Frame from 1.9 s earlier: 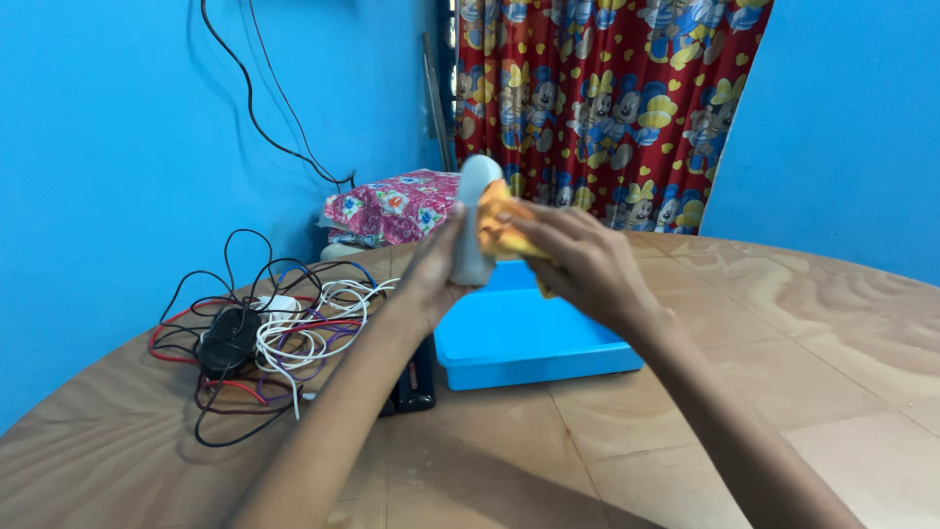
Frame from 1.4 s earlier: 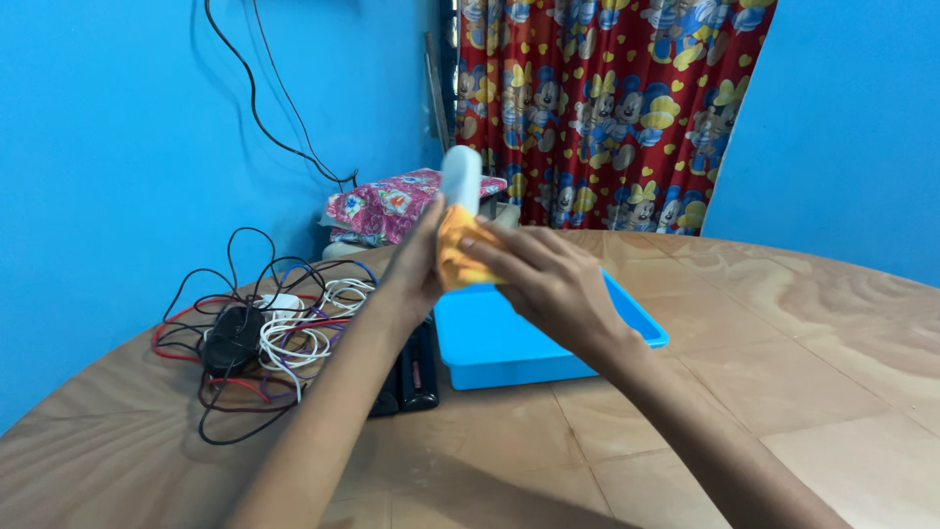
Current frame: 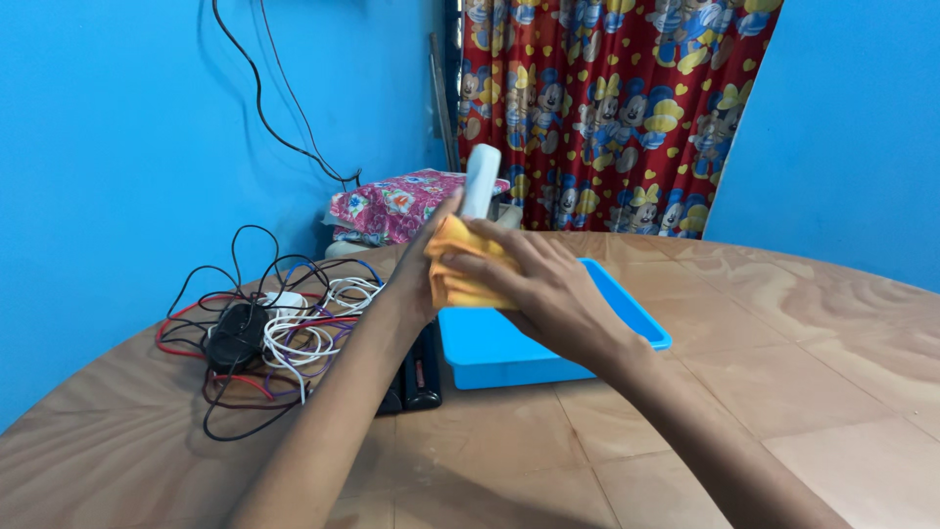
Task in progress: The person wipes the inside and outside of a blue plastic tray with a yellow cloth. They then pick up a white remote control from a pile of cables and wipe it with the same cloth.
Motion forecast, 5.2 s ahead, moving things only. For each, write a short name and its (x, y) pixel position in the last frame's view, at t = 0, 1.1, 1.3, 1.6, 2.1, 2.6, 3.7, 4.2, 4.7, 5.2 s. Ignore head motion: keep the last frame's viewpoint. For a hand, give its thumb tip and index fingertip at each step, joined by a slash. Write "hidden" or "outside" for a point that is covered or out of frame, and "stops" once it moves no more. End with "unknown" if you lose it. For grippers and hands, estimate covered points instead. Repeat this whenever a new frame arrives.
white remote control: (476, 206) (516, 269) (511, 264) (500, 238) (437, 211) (451, 211) (422, 191) (485, 215) (550, 262) (427, 184)
yellow cloth: (470, 266) (539, 218) (548, 216) (546, 212) (481, 254) (492, 235) (471, 264) (530, 219) (607, 178) (486, 256)
left hand: (450, 195)/(488, 215) (527, 272)/(529, 255) (521, 263)/(523, 245) (498, 232)/(504, 212) (428, 194)/(433, 184) (442, 191)/(426, 166) (417, 166)/(403, 140) (486, 197)/(474, 163) (558, 240)/(542, 196) (420, 164)/(405, 136)
right hand: (498, 304)/(443, 259) (553, 249)/(537, 199) (548, 239)/(545, 193) (543, 230)/(539, 190) (479, 277)/(480, 223) (489, 256)/(490, 203) (463, 274)/(472, 227) (528, 225)/(536, 185) (609, 173)/(606, 155) (478, 267)/(481, 232)

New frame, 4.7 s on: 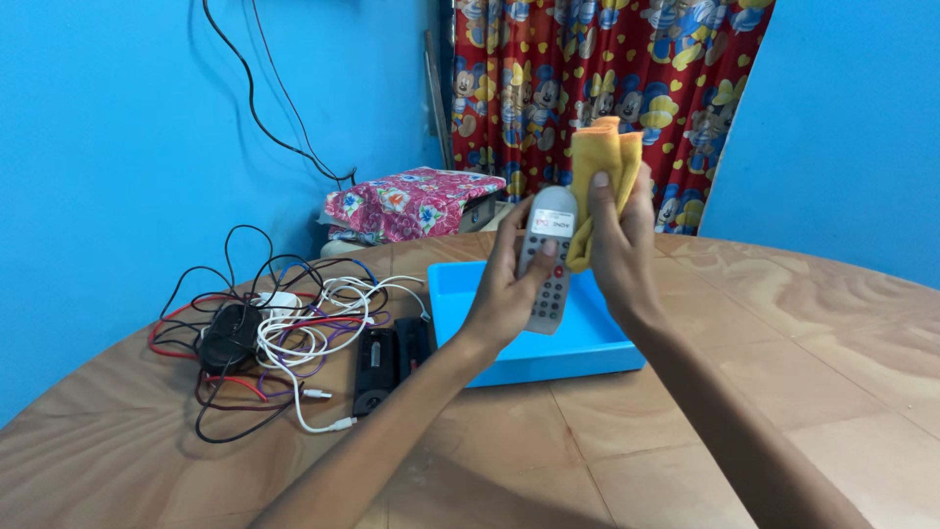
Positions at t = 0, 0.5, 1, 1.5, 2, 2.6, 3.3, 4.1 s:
white remote control: (546, 262) (422, 184) (493, 220) (535, 258) (414, 191) (521, 257) (486, 220) (464, 203)
yellow cloth: (602, 176) (482, 256) (543, 213) (583, 190) (474, 258) (576, 192) (529, 214) (539, 218)
left hand: (554, 240)/(538, 196) (415, 164)/(400, 136) (492, 203)/(477, 169) (546, 239)/(525, 200) (410, 170)/(390, 148) (535, 247)/(517, 194) (484, 200)/(448, 156) (455, 191)/(409, 161)
right hand: (604, 171)/(601, 154) (474, 267)/(477, 232) (533, 211)/(538, 176) (581, 191)/(581, 170) (465, 272)/(472, 232) (571, 196)/(574, 173) (520, 230)/(527, 190) (513, 247)/(530, 193)

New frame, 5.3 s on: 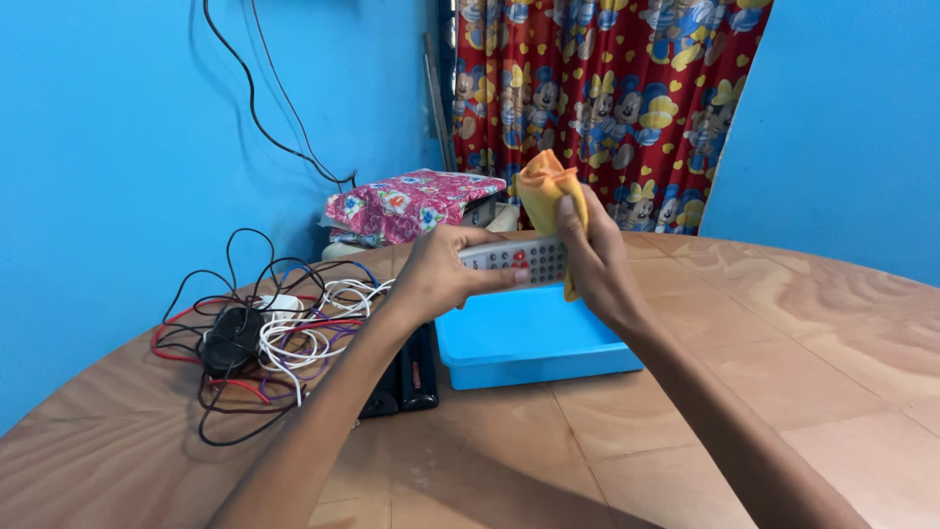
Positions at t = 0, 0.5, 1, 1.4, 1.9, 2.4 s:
white remote control: (510, 264) (485, 220) (497, 240) (517, 236) (496, 210) (447, 214)
yellow cloth: (552, 206) (554, 205) (556, 208) (568, 170) (511, 150) (444, 211)
left hand: (525, 279)/(514, 255) (498, 224)/(491, 215) (511, 251)/(502, 242) (490, 211)/(525, 233) (477, 172)/(514, 186) (424, 176)/(466, 185)
right hand: (566, 201)/(547, 185) (561, 206)/(548, 178) (558, 207)/(551, 181) (561, 198)/(572, 151) (522, 185)/(505, 140) (461, 237)/(433, 206)

